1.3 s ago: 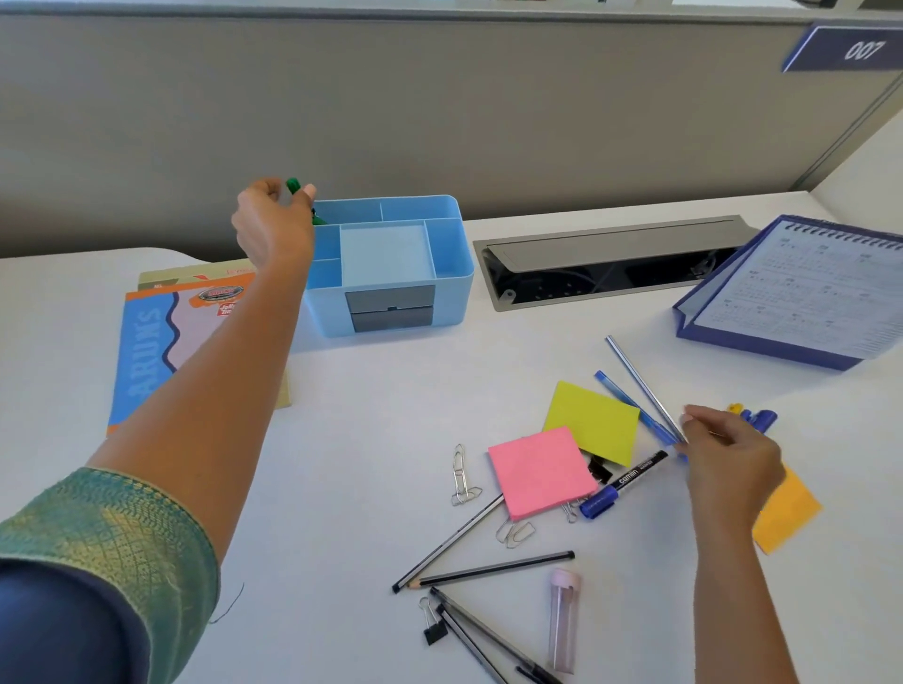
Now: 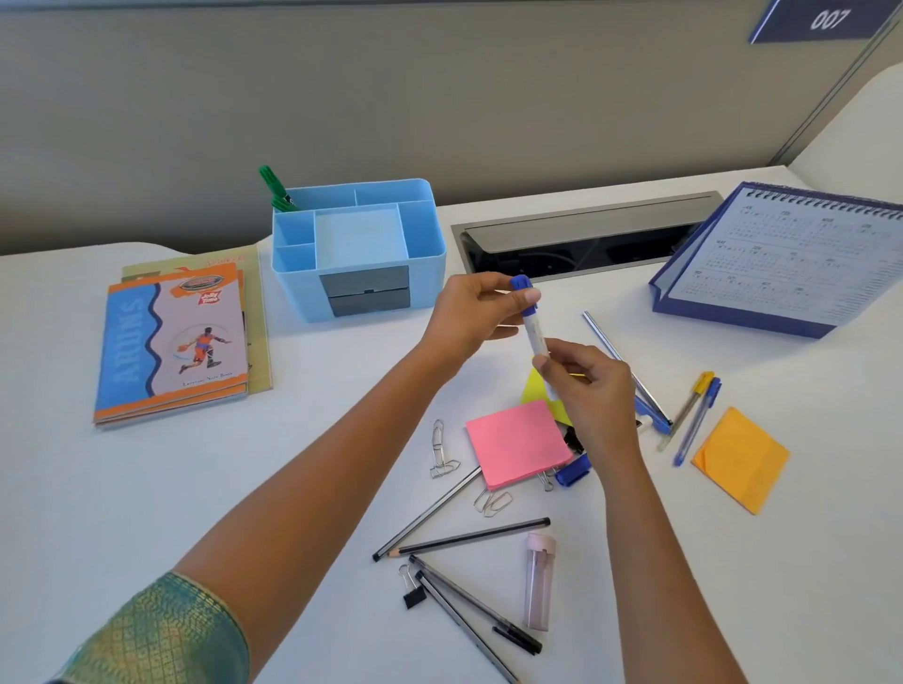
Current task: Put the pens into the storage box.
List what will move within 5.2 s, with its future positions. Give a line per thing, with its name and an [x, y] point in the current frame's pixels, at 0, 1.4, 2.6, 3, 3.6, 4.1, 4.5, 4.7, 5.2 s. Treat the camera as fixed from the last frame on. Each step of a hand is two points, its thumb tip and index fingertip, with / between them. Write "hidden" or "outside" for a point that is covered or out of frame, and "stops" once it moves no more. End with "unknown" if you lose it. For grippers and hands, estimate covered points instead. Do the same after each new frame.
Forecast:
white marker with blue cap: [536, 333] [293, 190] stops
blue ballpoint pen: [649, 413] [649, 413] [649, 413] [649, 413] [628, 395] [664, 401] [569, 354] [502, 337] [423, 319]
left hand: [533, 293]/[526, 293] [281, 160]/[276, 163] [348, 184]/[344, 173] [411, 268]/[402, 259] [483, 328]/[483, 325] [547, 373]/[553, 356] [557, 364]/[575, 343] [513, 333]/[513, 318] [426, 304]/[425, 293]
right hand: [540, 355]/[544, 338] [513, 377]/[507, 366] [682, 419]/[680, 418] [665, 431]/[669, 413] [655, 435]/[655, 423] [677, 408]/[684, 392] [575, 361]/[586, 341] [533, 363]/[532, 346] [485, 357]/[485, 345]

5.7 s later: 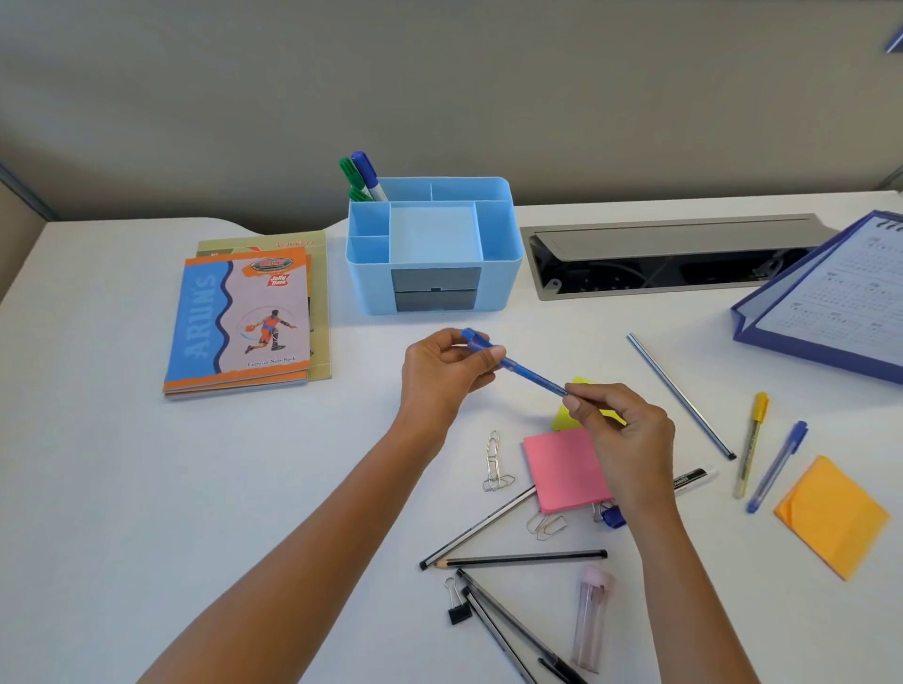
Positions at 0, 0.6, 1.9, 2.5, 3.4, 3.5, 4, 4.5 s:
blue ballpoint pen: [518, 367] [546, 415] [539, 397] [507, 419] [515, 424] [518, 424] [530, 423] [530, 423]
blue-capped marker with black label: [674, 487] [674, 487] [674, 487] [674, 487] [674, 487] [674, 487] [661, 517] [600, 457]
left hand: [500, 351]/[491, 344] [503, 393]/[503, 397] [452, 414]/[457, 405] [451, 413]/[456, 404] [460, 421]/[463, 403] [459, 418]/[461, 402] [528, 452]/[534, 437] [539, 447]/[537, 424]
right hand: [570, 400]/[567, 387] [602, 429]/[595, 418] [541, 400]/[531, 386] [521, 422]/[510, 412] [549, 426]/[527, 409] [601, 436]/[575, 422] [703, 519]/[675, 491] [623, 469]/[612, 442]

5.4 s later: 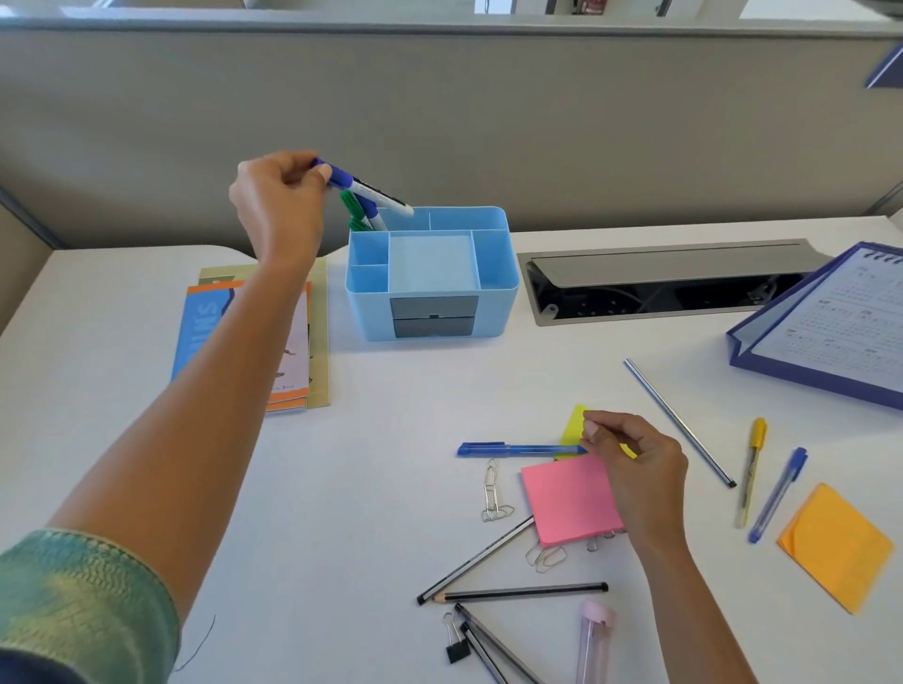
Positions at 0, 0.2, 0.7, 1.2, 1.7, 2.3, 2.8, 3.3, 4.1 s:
blue ballpoint pen: [522, 450] [522, 450] [522, 450] [497, 430] [434, 392] [326, 226] [316, 238] [349, 243] [353, 230]
blue-capped marker with black label: [363, 189] [368, 211] [371, 220] stops
clear pen with blue cap: [777, 495] [777, 495] [777, 495] [777, 495] [777, 495] [777, 495] [777, 495] [777, 495] [733, 464]
left hand: [320, 169]/[317, 160] [338, 180]/[338, 172] [354, 204]/[354, 195] [415, 394]/[414, 379] [392, 383]/[396, 370] [283, 212]/[276, 207] [282, 211]/[276, 202] [339, 225]/[338, 208] [368, 280]/[365, 262]
right hand: [594, 424]/[588, 415] [596, 421]/[587, 410] [548, 433]/[532, 422] [515, 433]/[502, 425] [489, 407]/[478, 395] [557, 416]/[554, 404] [694, 417]/[687, 405] [794, 459]/[788, 444] [734, 444]/[732, 431]

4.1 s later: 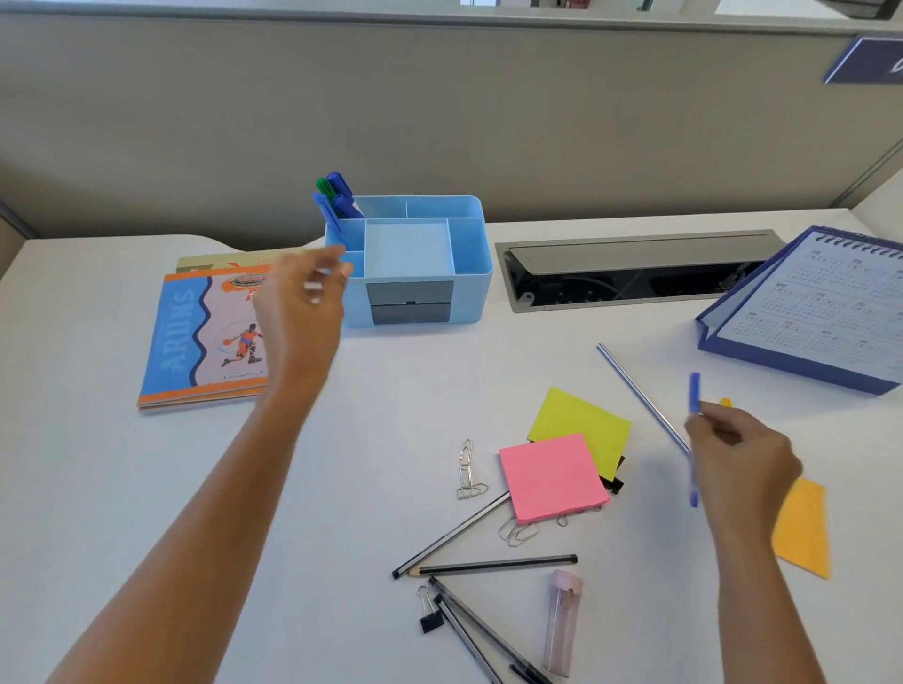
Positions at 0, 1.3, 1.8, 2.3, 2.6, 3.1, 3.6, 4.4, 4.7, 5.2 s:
clear pen with blue cap: [694, 439] [297, 206] [324, 222] stops
pen with yellow cap: [725, 403] [725, 403] [725, 403] [694, 426] [513, 386] [326, 236] [312, 227] stops
grey pen with black cap: [492, 635] [492, 635] [492, 635] [492, 635] [492, 635] [492, 635] [492, 635] [434, 600] [465, 622] [414, 416]
left hand: [342, 264]/[340, 247] [285, 188]/[287, 185] [302, 217]/[294, 209] [440, 301]/[444, 295] [511, 351]/[504, 346] [300, 210]/[304, 218] [313, 207]/[307, 210] [359, 402]/[352, 383] [393, 460]/[375, 411] [380, 439]/[385, 422]
right hand: [696, 421]/[695, 409] [601, 403]/[594, 394] [699, 446]/[729, 448] [703, 440]/[704, 439] [537, 403]/[536, 392] [527, 412]/[522, 401] [521, 457]/[512, 448] [428, 597]/[421, 570] [437, 546]/[420, 531] [453, 394]/[458, 388]

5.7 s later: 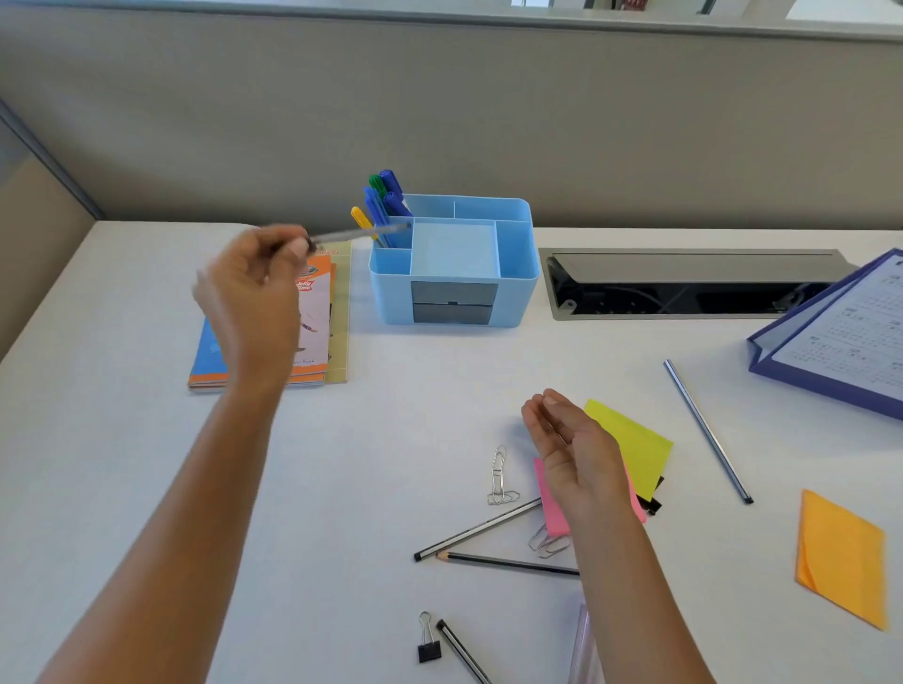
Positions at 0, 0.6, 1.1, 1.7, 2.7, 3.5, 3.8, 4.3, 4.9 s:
grey pen with black cap: [346, 236] [376, 234] [386, 237] stops
unsharpened silver-black striped pencil: [480, 529] [480, 529] [478, 529] [439, 462] [330, 225] [372, 227] stops
sharpened black striped pencil: [518, 566] [518, 566] [518, 566] [518, 566] [518, 566] [511, 526] [478, 417] [430, 369] [327, 236]
left hand: [297, 245]/[305, 234] [367, 214]/[372, 209] [404, 367]/[408, 356] [427, 477]/[435, 485] [367, 240]/[354, 241] [368, 269]/[358, 263] [446, 398]/[450, 394] [393, 331]/[398, 336] [290, 211]/[293, 220]
right hand: [539, 403]/[540, 396] [558, 451]/[549, 438] [510, 514]/[487, 512] [471, 448]/[465, 446] [563, 433]/[557, 427] [494, 521]/[487, 518] [475, 418]/[471, 418] [472, 410]/[464, 402] [671, 421]/[665, 411]

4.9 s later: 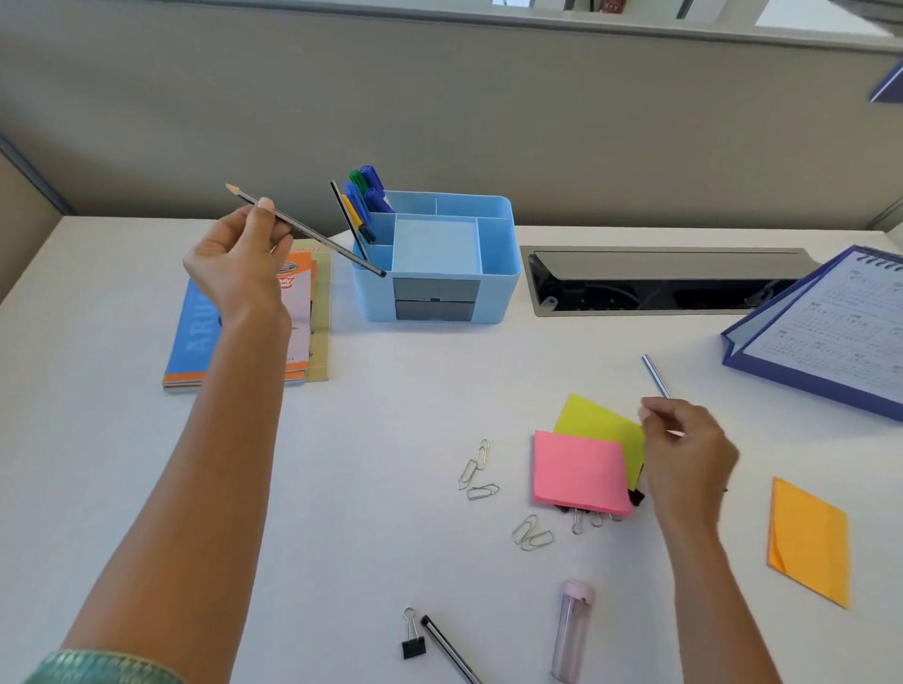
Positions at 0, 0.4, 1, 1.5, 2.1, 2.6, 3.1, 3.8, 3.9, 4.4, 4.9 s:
sharpened black striped pencil: [306, 230] [316, 226] [355, 232] stops
unsharpened silver striped pencil: [663, 391] [673, 418] [589, 361] [444, 332] [276, 207] [344, 223] stops
sharpened silver-black striped pencil: [453, 653] [453, 653] [453, 653] [453, 653] [453, 653] [453, 653] [444, 619] [446, 482] [438, 468] [306, 233] [340, 242]
left hand: [268, 205]/[272, 214] [287, 203]/[291, 214] [331, 242]/[311, 239] [452, 329]/[451, 320] [281, 194]/[286, 200] [352, 229]/[332, 226] [345, 308]/[322, 302] [440, 514]/[435, 491] [418, 492]/[416, 476] [277, 226]/[260, 201] [335, 233]/[329, 211]
right hand: [649, 413]/[643, 403] [691, 437]/[693, 436] [600, 393]/[598, 386] [464, 371]/[462, 364] [474, 446]/[455, 438] [458, 550]/[442, 552] [451, 613]/[448, 600] [467, 452]/[476, 435] [469, 449]/[485, 424] [513, 440]/[514, 428] [651, 458]/[650, 443]

